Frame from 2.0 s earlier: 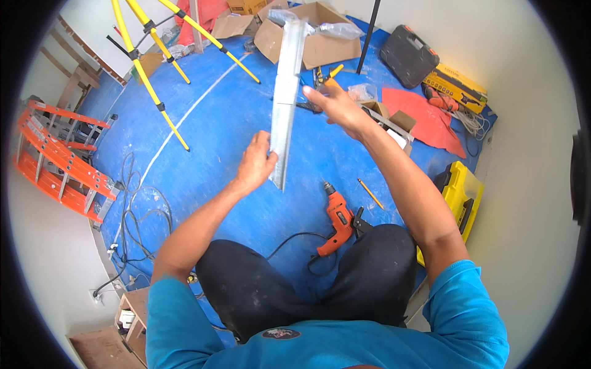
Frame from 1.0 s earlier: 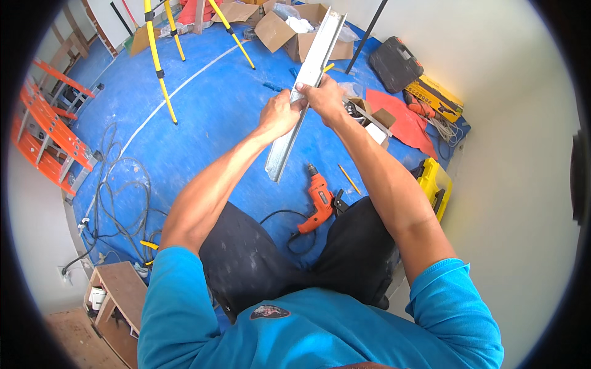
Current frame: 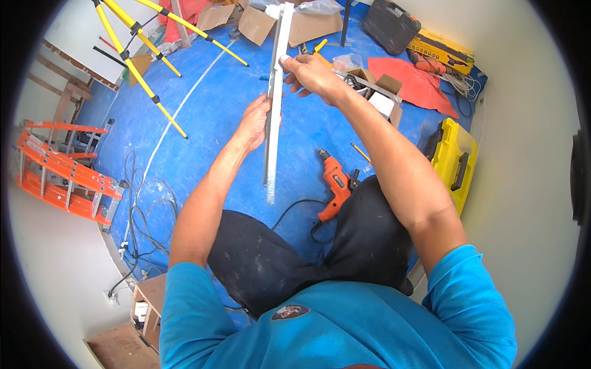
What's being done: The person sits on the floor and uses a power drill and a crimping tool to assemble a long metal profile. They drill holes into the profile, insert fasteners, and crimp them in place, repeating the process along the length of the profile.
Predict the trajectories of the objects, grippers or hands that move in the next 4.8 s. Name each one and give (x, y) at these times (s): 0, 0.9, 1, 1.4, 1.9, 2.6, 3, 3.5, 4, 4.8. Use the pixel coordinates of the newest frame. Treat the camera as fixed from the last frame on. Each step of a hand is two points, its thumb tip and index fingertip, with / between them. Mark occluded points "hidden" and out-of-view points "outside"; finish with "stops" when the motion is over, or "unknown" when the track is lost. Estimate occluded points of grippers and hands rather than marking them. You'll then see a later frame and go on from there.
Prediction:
long silver metal profile: (276, 92) (275, 153) (274, 163) (269, 159) (288, 145) (278, 155) (278, 161) (270, 157) stops
black rivet gun with blue handles: (355, 183) (355, 183) (355, 183) (355, 183) (355, 183) (355, 183) (355, 183) (360, 186) (394, 151) (369, 161)
left hand: (275, 97)/(282, 94) (269, 172)/(272, 149) (266, 184)/(266, 155) (246, 195)/(241, 180) (240, 185)/(240, 173) (257, 192)/(249, 178) (268, 193)/(257, 176) (298, 184)/(296, 173) (288, 179)/(286, 171) (345, 164)/(323, 167)
right hand: (280, 59)/(285, 73) (361, 173)/(367, 173) (348, 160)/(354, 159) (266, 159)/(267, 138) (251, 175)/(257, 151) (304, 144)/(314, 144) (362, 214)/(361, 225) (365, 193)/(361, 202) (383, 153)/(386, 163) (348, 197)/(345, 191)

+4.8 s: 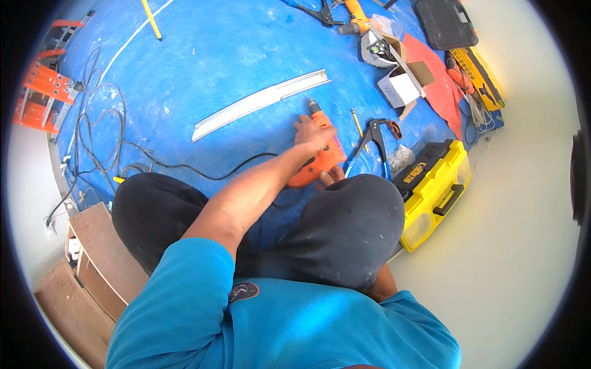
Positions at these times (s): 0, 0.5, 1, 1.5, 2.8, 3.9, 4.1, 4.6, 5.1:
long silver metal profile: (257, 100) (257, 100) (244, 112) (246, 114) (247, 116) (243, 117) stops
orange corded power drill: (327, 149) (379, 64) (322, 82) (299, 89) (277, 91) (256, 100) (241, 110) (235, 115) (245, 114)
left hand: (334, 128)/(307, 120) (281, 99)/(267, 80) (241, 122)/(238, 104) (249, 117)/(248, 110) stops
right hand: (328, 171)/(324, 159) (378, 92)/(376, 80) (338, 109)/(335, 96) (320, 113)/(317, 103) (299, 102)/(300, 101) (288, 94)/(291, 97) (280, 88)/(290, 95) (275, 86)/(286, 94) (281, 90)/(287, 91)

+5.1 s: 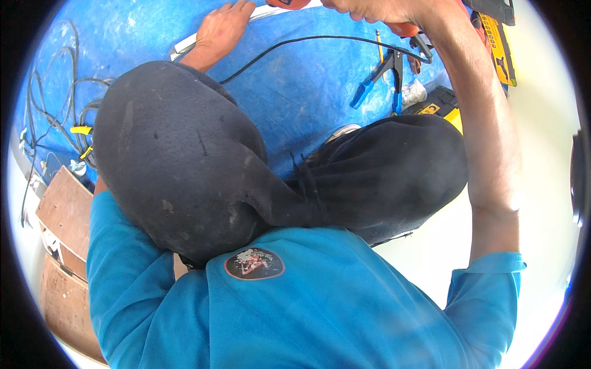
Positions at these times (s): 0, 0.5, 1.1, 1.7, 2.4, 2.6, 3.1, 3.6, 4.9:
long silver metal profile: (259, 12) (259, 12) (259, 12) (259, 12) (260, 12) (260, 11) (267, 8) (264, 0) outside
orange corded power drill: (295, 4) (295, 3) (299, 2) outside outside outside outside (380, 75) (339, 80)
right hand: outside outside outside outside/(346, 2) outside (344, 2)/(340, 4) (450, 14)/outside (377, 99)/(369, 88) outside

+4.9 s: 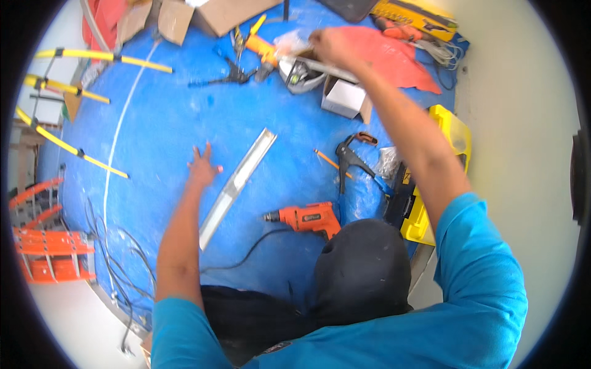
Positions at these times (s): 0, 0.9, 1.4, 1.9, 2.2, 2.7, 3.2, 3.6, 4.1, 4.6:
long silver metal profile: (235, 186) (235, 186) (237, 181) (245, 173) (237, 165) (233, 186) (251, 226) (265, 227) (267, 258) (246, 190)
small silver rivet: hidden hidden hidden (263, 153) (261, 128) (254, 124) (265, 119) (273, 133) (276, 126) (356, 115)
left hand: (222, 168)/(208, 140) (229, 169)/(214, 139) (237, 185)/(219, 167) (239, 185)/(232, 171) (242, 134)/(241, 127) (235, 98)/(237, 82) (258, 102)/(245, 78) (274, 102)/(255, 73) (266, 96)/(255, 75) (251, 124)/(236, 115)
right hand: (315, 42)/(313, 39) (315, 33)/(321, 32) (309, 34)/(303, 36) (264, 154)/(264, 153) (261, 130)/(263, 128) (260, 126)/(262, 120) (270, 125)/(274, 117) (275, 131)/(283, 112) (282, 127)/(285, 115) (354, 105)/(354, 108)

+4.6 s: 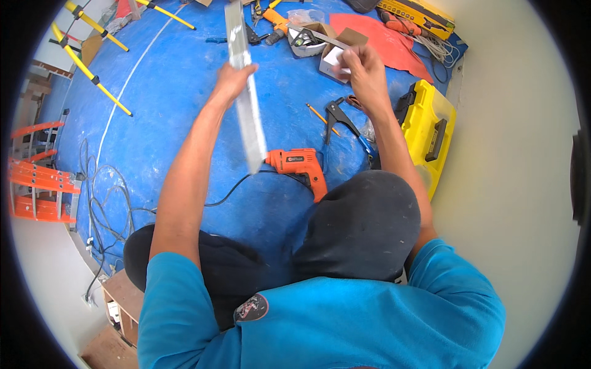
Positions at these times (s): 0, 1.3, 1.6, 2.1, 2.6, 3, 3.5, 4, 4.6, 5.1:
long silver metal profile: (244, 88) (229, 106) (229, 106) (229, 106) (229, 106) (229, 106) (229, 106) (229, 106) (229, 106) (227, 83)
black rivet gun with blue handles: (336, 117) (333, 126) (316, 124) (308, 108) (313, 104) (312, 105) (320, 85) (310, 91) (332, 95) (307, 101)
small silver rivet: (344, 62) (292, 83) (305, 77) (292, 71) (298, 69) (297, 72) (300, 57) (281, 57) (282, 61) (282, 65)
left hand: (257, 67)/(244, 63) (293, 78)/(296, 78) (304, 72)/(307, 73) (293, 58)/(298, 59) (299, 60)/(305, 62) (299, 63)/(303, 64) (313, 72)/(293, 58) (310, 75)/(312, 79) (286, 81)/(270, 69) (243, 97)/(232, 95)
right hand: (343, 53)/(343, 57) (340, 137)/(344, 128) (326, 131)/(322, 117) (323, 114)/(319, 102) (327, 113)/(325, 102) (326, 114)/(323, 103) (320, 98)/(324, 84) (318, 109)/(311, 93) (318, 104)/(306, 101) (297, 103)/(292, 111)

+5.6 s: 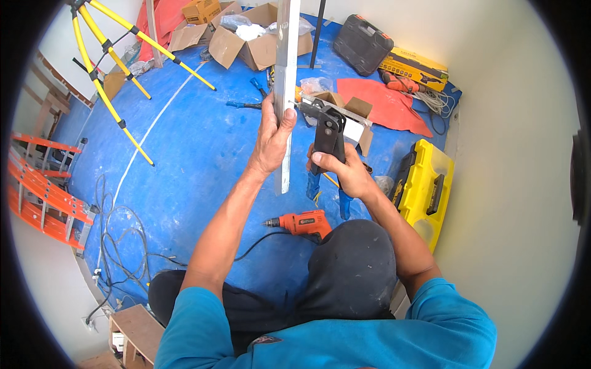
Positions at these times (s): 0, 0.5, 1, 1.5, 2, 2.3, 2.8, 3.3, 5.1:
long silver metal profile: (285, 92) (292, 99) (295, 131) (280, 181) (277, 183) (273, 175) (255, 169) (243, 174) (300, 166)
black rivet gun with blue handles: (329, 146) (330, 148) (327, 148) (309, 193) (306, 196) (294, 193) (275, 184) (272, 188) (325, 190)
left hand: (291, 109)/(280, 90) (302, 114)/(281, 89) (305, 127)/(291, 109) (290, 179)/(279, 177) (333, 227)/(298, 216) (316, 228)/(279, 209) (291, 216)/(261, 203) (272, 205)/(262, 208) (305, 183)/(293, 182)
right hand: (314, 156)/(310, 155) (314, 156)/(314, 163) (316, 157)/(313, 167) (299, 189)/(302, 198) (297, 190)/(298, 202) (294, 189)/(289, 202) (266, 188)/(266, 195) (264, 182)/(265, 195) (313, 187)/(309, 191)

